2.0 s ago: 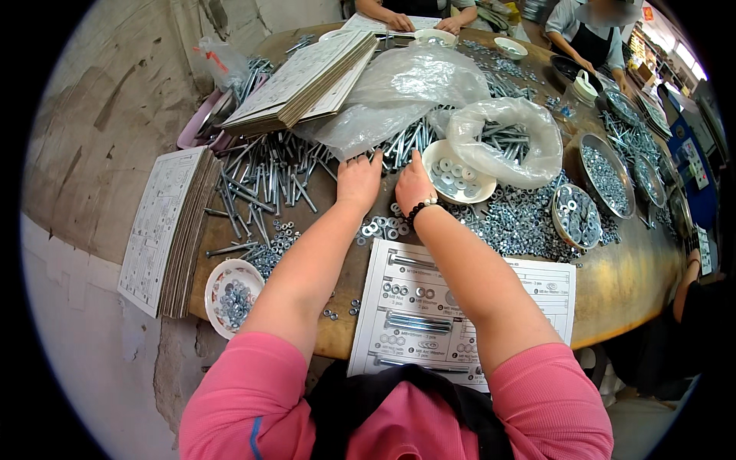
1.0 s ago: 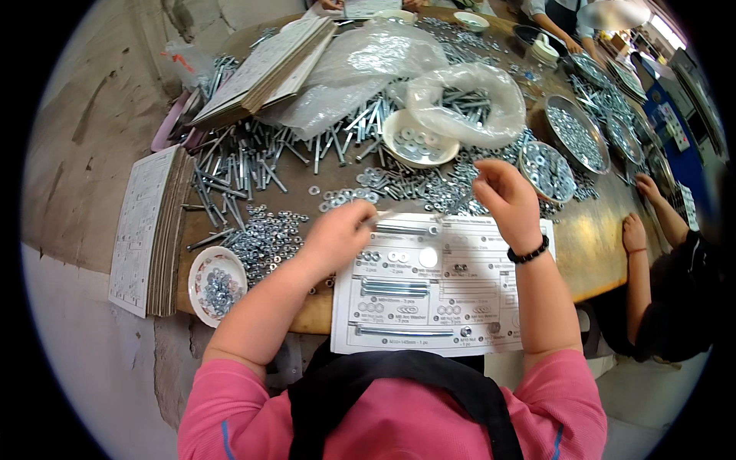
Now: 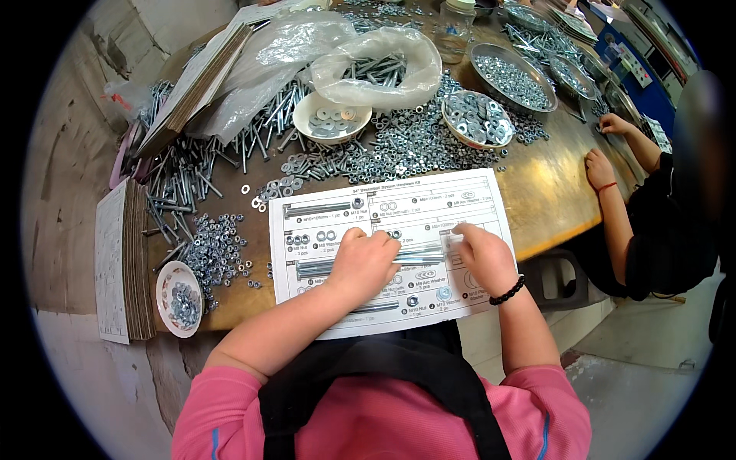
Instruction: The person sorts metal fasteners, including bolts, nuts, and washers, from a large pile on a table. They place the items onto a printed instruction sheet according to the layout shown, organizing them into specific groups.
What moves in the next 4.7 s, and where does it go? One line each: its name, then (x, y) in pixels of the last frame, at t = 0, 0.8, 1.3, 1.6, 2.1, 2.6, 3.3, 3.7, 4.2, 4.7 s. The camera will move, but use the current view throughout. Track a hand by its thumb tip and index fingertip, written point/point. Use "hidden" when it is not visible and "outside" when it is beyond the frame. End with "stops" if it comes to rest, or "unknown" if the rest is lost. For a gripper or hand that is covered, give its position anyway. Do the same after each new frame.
printed instruction sheet: (393, 251) (393, 251) (393, 251) (393, 251) (393, 251) (393, 251) (394, 256) (392, 256) (405, 257) (508, 242)
short steel bolt: hidden hidden hidden hidden (444, 231) (449, 238) (459, 234) stops
small lock nut: hidden hidden hidden hidden (466, 220) (470, 234) (482, 231) stops
left hand: (394, 269)/(395, 251) (361, 179)/(363, 165) (358, 163)/(366, 157) (358, 167)/(367, 159) (442, 234)/(438, 225) (449, 248)/(444, 237) (273, 217)/(271, 197) (274, 218)/(277, 197) (282, 216)/(287, 190) (423, 208)/(420, 181)
right hand: (458, 247)/(458, 233) (437, 190)/(434, 181) (400, 147)/(401, 143) (404, 142)/(401, 141) (471, 219)/(471, 215) (478, 236)/(477, 229) (522, 276)/(524, 261) (519, 281)/(521, 262) (524, 279)/(521, 263) (546, 284)/(540, 269)

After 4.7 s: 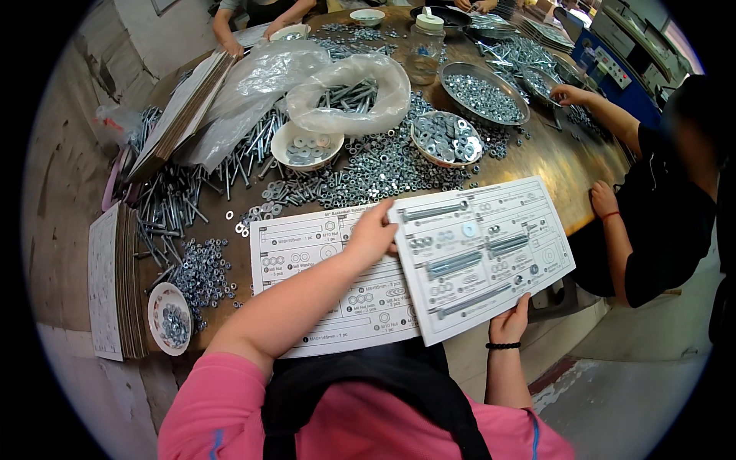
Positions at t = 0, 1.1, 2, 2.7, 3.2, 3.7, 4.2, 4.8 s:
printed instruction sheet: (483, 255) (535, 228) stops
bluish flat washer: hidden hidden (363, 256) (417, 309) stops
left hand: (396, 228)/(393, 202) (259, 196)/(262, 182) (359, 261)/(358, 257) (414, 322)/(418, 305) (348, 208)/(350, 193) (354, 186)/(361, 181) (360, 175)/(363, 170) (359, 170)/(363, 168)
right hand: (527, 293)/(520, 279) (572, 282)/(572, 276) (446, 256)/(444, 250) (438, 262)/(438, 255) (428, 226)/(425, 219) (384, 170)/(383, 168) (385, 172)/(388, 168) (439, 250)/(443, 243)

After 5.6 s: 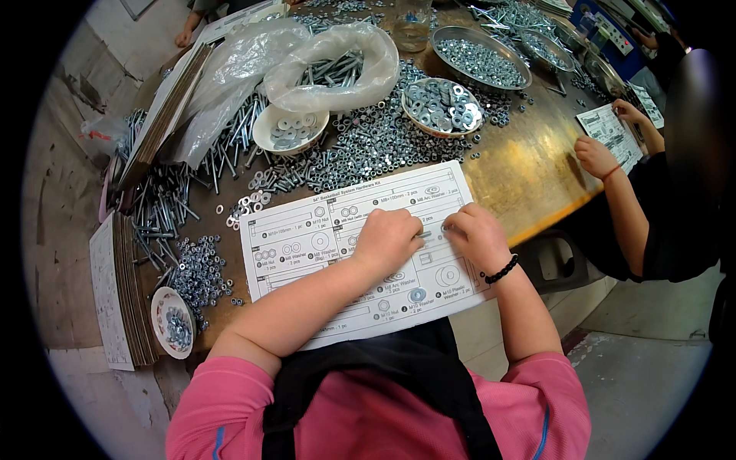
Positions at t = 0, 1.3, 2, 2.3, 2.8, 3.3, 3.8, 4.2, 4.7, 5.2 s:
bunch of long steel bolts: hidden hidden hidden hidden (277, 242) (286, 289) (285, 286) (278, 283) (271, 289) (271, 289)
left hand: (420, 243)/(415, 236) (255, 145)/(235, 124) (250, 145)/(243, 143) (245, 152)/(237, 150) (260, 256)/(267, 241) (280, 295)/(278, 284) (285, 293)/(283, 274) (270, 259)/(260, 238) (238, 167)/(220, 168) (220, 179)/(220, 182)
right hand: (449, 234)/(450, 226) (425, 244)/(420, 229) (409, 253)/(405, 236) (406, 258)/(402, 244) (360, 269)/(357, 258) (329, 294)/(334, 285) (329, 284)/(328, 268) (335, 278)/(332, 258) (335, 280)/(333, 264) (336, 282)/(335, 266)

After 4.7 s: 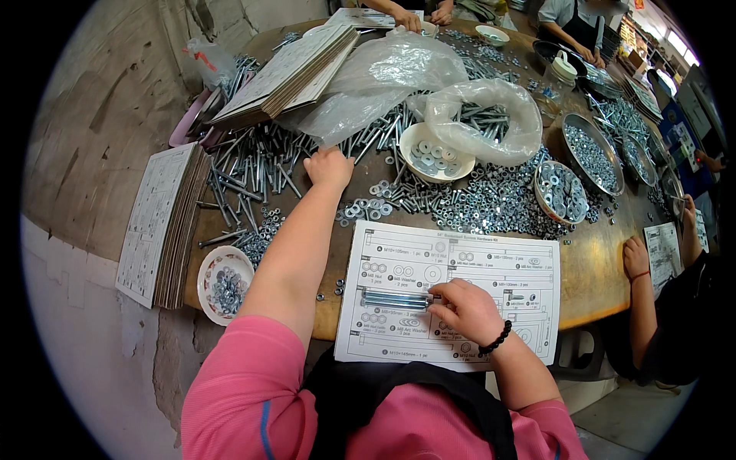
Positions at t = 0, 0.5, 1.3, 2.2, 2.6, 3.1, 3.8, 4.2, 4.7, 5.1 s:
bunch of long steel bolts: hidden (318, 153) (378, 205) (466, 307) (486, 311) (488, 307) (478, 309) (456, 315) stops
left hand: (354, 162)/(334, 154) (332, 166)/(329, 167) (363, 225)/(364, 229) (438, 307)/(453, 282) (447, 310)/(462, 293) (449, 311)/(452, 292) (451, 314)/(461, 292) (320, 296)/(316, 278) (323, 303)/(319, 290) (324, 301)/(320, 289)
right hand: (431, 310)/(433, 294) (432, 312)/(434, 297) (422, 294)/(416, 274) (475, 302)/(473, 295) (496, 319)/(500, 311) (488, 316)/(494, 299) (495, 311)/(497, 296) (416, 305)/(411, 292) (335, 281)/(338, 280) (334, 279)/(333, 277)

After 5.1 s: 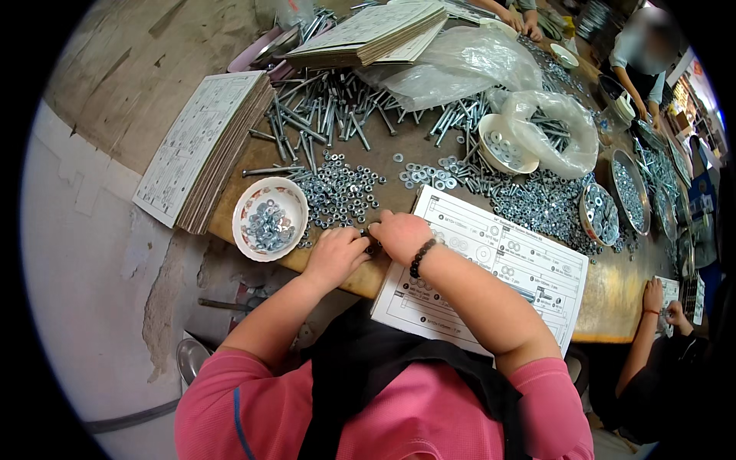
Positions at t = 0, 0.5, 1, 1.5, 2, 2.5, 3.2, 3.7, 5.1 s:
pair of hex nuts: hidden (466, 225) (503, 267) stops
three hex nuts: (365, 240) (368, 249) (409, 235) (433, 234) stops
small flat washer: hidden hidden hidden hidden hidden hidden hidden (276, 212) (450, 244)
small flat washer: hidden hidden hidden hidden hidden hidden (446, 184) (479, 218) (460, 248)
left hand: (364, 258)/(364, 245) (364, 256)/(366, 245) (402, 240)/(406, 229) (423, 239)/(429, 227) (428, 242)/(442, 233) (329, 187)/(331, 170) (278, 227)/(278, 221) (272, 216)/(271, 212) (435, 243)/(446, 242)
right hand: (382, 238)/(380, 236) (462, 235)/(461, 226) (502, 273)/(506, 265) (508, 287)/(514, 277) (493, 292)/(498, 282) (480, 229)/(478, 223) (453, 194)/(451, 187) (483, 226)/(481, 214) (470, 261)/(460, 250)

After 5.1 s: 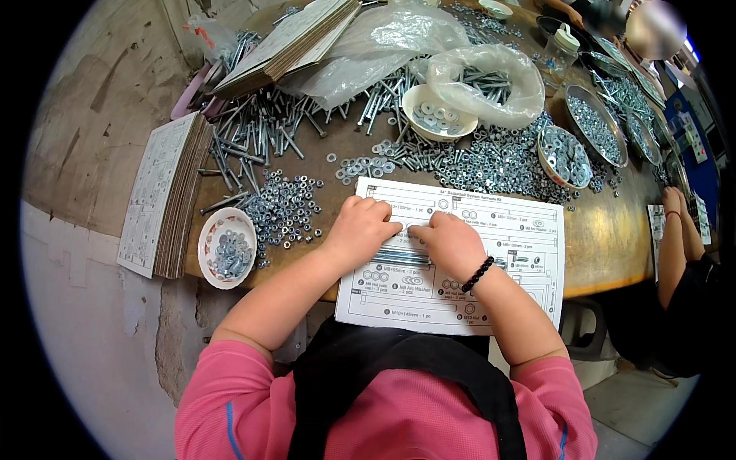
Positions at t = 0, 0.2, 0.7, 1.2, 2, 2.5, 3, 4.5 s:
large flat washer: hidden hidden hidden (427, 127) (448, 151) (437, 234) (437, 232) hidden
left hand: (385, 232)/(398, 228) (386, 232)/(398, 228) (341, 229)/(352, 219) (328, 237)/(337, 230) (326, 238)/(334, 232) (333, 245)/(342, 240) (322, 232)/(327, 222) (379, 243)/(388, 228)
right hand: (428, 241)/(415, 233) (427, 240)/(414, 232) (429, 155)/(434, 122) (431, 141)/(429, 133) (447, 160)/(447, 158) (450, 246)/(441, 238) (462, 236)/(450, 221) (416, 260)/(414, 230)

